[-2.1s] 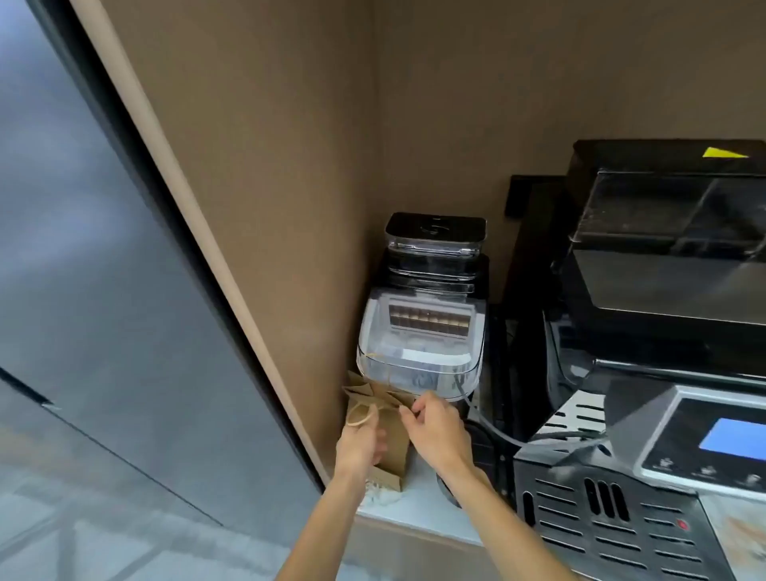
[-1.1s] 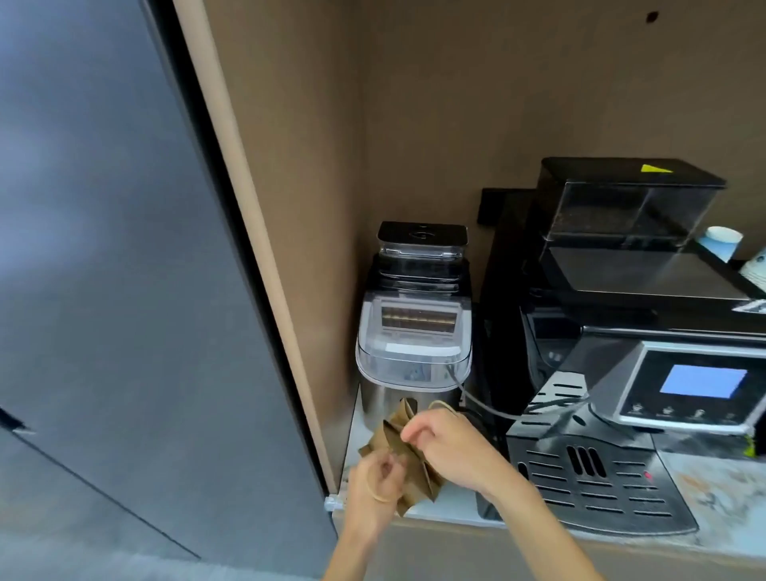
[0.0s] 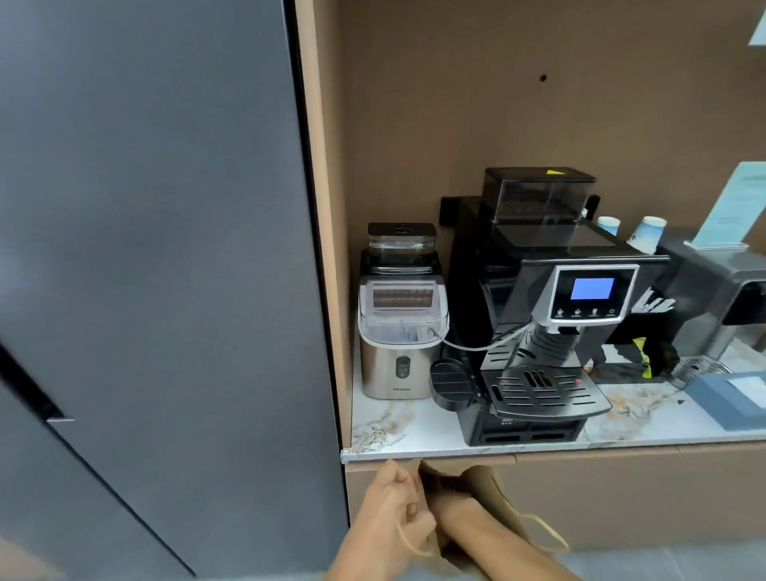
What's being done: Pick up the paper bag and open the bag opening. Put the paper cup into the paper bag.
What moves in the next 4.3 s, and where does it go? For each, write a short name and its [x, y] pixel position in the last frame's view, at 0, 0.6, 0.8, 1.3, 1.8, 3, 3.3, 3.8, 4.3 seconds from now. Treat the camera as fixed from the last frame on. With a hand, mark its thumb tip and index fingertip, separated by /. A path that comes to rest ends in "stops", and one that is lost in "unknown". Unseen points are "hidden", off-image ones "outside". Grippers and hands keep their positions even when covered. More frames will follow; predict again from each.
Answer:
brown paper bag: [461, 517] [579, 555] [666, 572] outside outside [670, 350] [674, 350] [669, 352] [664, 346]
left hand: [412, 507]/[409, 504] [544, 523]/[526, 528] [625, 531]/[613, 529] outside [749, 458]/[758, 462] [673, 343]/[667, 338] [669, 343]/[664, 328] [654, 358]/[637, 336] [674, 359]/[632, 333]

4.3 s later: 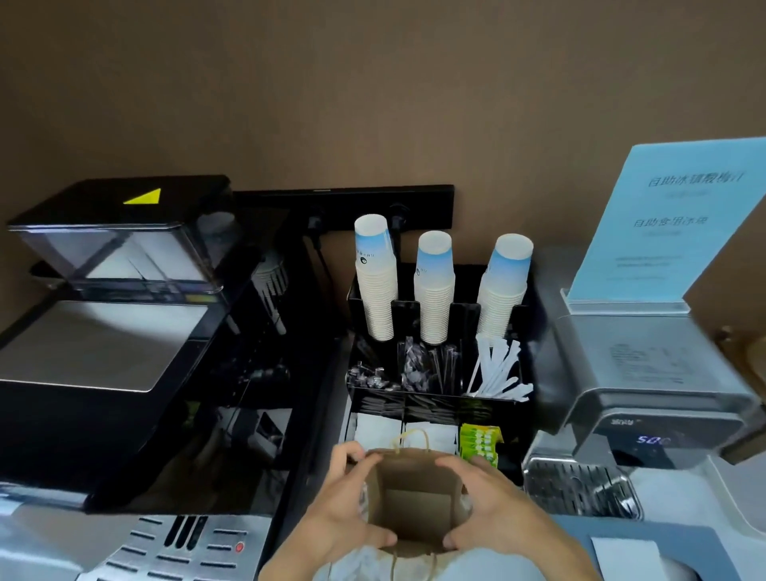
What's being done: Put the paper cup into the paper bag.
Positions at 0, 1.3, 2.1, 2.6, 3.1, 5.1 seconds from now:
brown paper bag: [413, 503] [409, 491] [409, 494] [411, 495] [409, 501] [398, 507]
blue and white paper cup: [373, 242] [368, 243] [364, 181] [416, 272] [414, 330] hidden
left hand: [399, 543]/[388, 459] [407, 516]/[395, 436] [406, 514]/[393, 436] [407, 519]/[396, 440] [406, 523]/[394, 441] [381, 535]/[374, 438]
right hand: [442, 547]/[432, 452] [344, 236]/[368, 226] [359, 161]/[372, 134] [419, 287]/[429, 219] [421, 353]/[398, 292] unknown

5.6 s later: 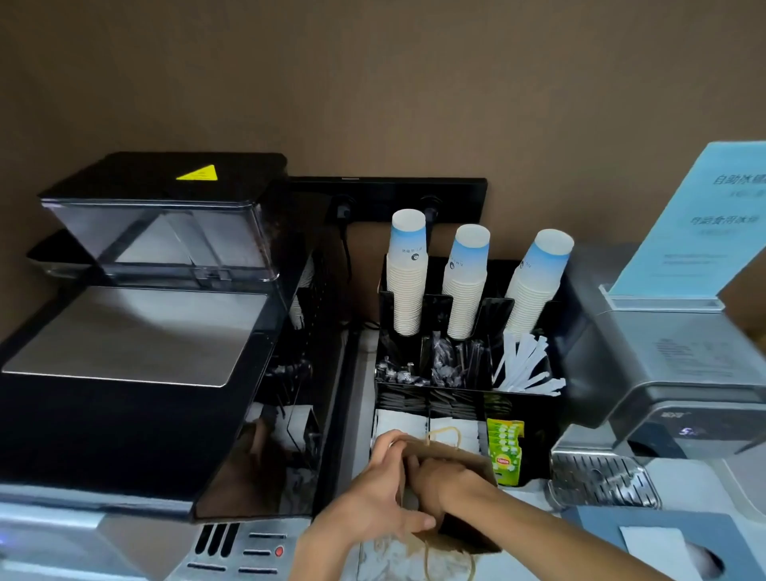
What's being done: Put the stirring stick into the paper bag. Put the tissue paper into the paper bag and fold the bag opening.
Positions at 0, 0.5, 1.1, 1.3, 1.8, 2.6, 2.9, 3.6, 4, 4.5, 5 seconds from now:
brown paper bag: [445, 497] [451, 495] [450, 499] [449, 498] [451, 496] [456, 508] [457, 499] [458, 503] [452, 494] [458, 496] [462, 497]
dark wrapped stirring stick: hidden hidden hidden hidden [454, 319] hidden hidden hidden [431, 476] stops
white tissue paper: [658, 552] [658, 552] [658, 552] [658, 552] [658, 552] [658, 552] [658, 552] [658, 552] [658, 552] [658, 552] [665, 568]
left hand: [437, 512]/[413, 433] [439, 511]/[412, 436] [442, 515]/[411, 440] [442, 514]/[412, 440] [447, 511]/[416, 437] [446, 525]/[431, 449] [449, 524]/[420, 434] [445, 522]/[418, 436] [445, 520]/[410, 433] [450, 524]/[419, 440] [455, 524]/[425, 438]
right hand: [429, 493]/[419, 456] [449, 457]/[444, 446] [410, 372]/[400, 359] [413, 366]/[411, 371] [513, 268]/[509, 272] [442, 470]/[441, 476] [427, 464]/[418, 463] [435, 476]/[414, 472] [478, 444]/[465, 434] [655, 521]/[660, 531] outside/[680, 578]

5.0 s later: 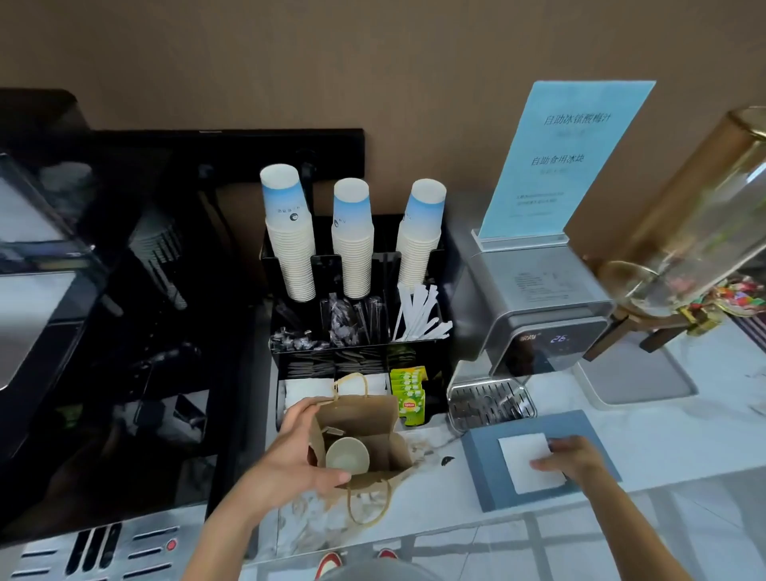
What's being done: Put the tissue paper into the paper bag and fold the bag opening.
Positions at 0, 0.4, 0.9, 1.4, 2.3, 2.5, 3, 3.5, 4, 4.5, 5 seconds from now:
brown paper bag: [358, 446] [367, 447] [375, 448] [394, 452] [405, 444] [401, 444] [403, 446] [402, 458] [397, 476] [399, 475] [392, 481]
white tissue paper: [530, 462] [520, 421] [384, 438] hidden hidden [411, 452] [411, 452] hidden hidden hidden hidden
left hand: [350, 472]/[322, 398] [359, 482]/[331, 405] [371, 476]/[337, 406] [386, 479]/[338, 403] [388, 462]/[371, 401] [386, 466]/[379, 403] [388, 496]/[371, 437] [364, 473]/[384, 447] [375, 453]/[358, 448] [364, 420]/[366, 410] [367, 415]/[371, 397]
right hand: [533, 474]/[546, 467] [510, 415]/[518, 414] [398, 425]/[405, 433] [395, 454]/[390, 452] [494, 446]/[467, 445] [467, 511]/[463, 460] [430, 485]/[430, 445] [418, 475]/[428, 469] [416, 452]/[422, 439] [416, 420]/[407, 399] [420, 423]/[404, 412]

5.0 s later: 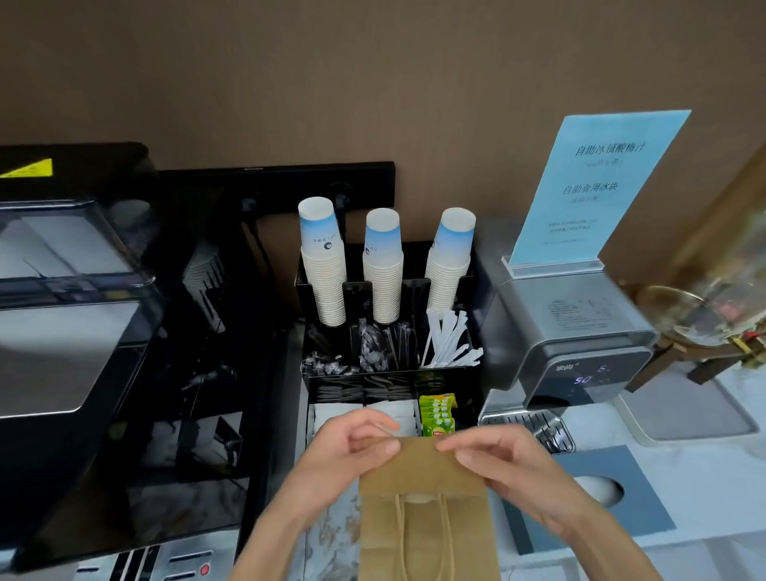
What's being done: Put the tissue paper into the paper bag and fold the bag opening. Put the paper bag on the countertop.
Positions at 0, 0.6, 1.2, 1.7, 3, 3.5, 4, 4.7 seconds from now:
brown paper bag: [426, 515] [404, 496] [408, 500] outside hidden outside hidden outside
left hand: [400, 444]/[403, 426] [414, 427]/[409, 431] [401, 406]/[401, 419] [544, 500]/[562, 499] unknown
right hand: [454, 455]/[437, 442] [407, 460]/[446, 459] [437, 440]/[470, 454] [648, 517]/[645, 521] unknown

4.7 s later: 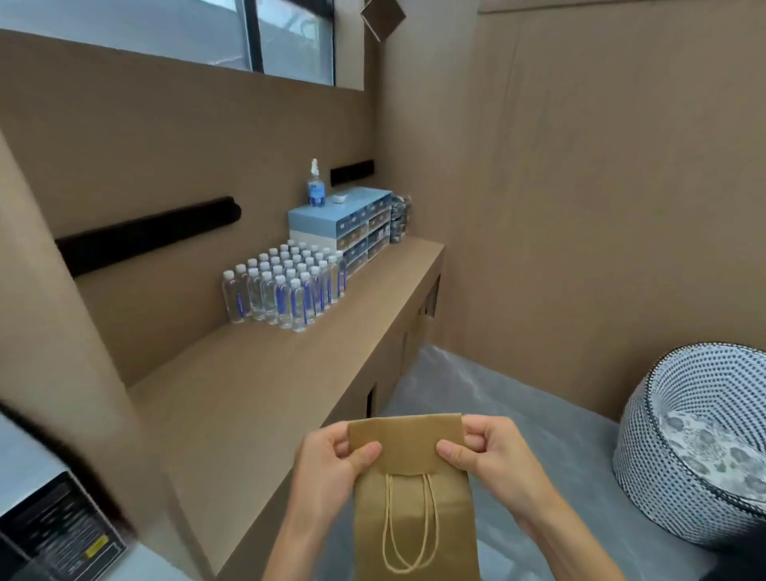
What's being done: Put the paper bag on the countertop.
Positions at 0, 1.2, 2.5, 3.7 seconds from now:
brown paper bag: [413, 503] [236, 353] [234, 381] [237, 373]
left hand: [378, 451]/[384, 438] [223, 360]/[218, 355] [218, 388]/[214, 384] [219, 379]/[211, 377]
right hand: [439, 450]/[433, 452] [243, 348]/[245, 335] [242, 365]/[253, 358] [247, 357]/[232, 350]

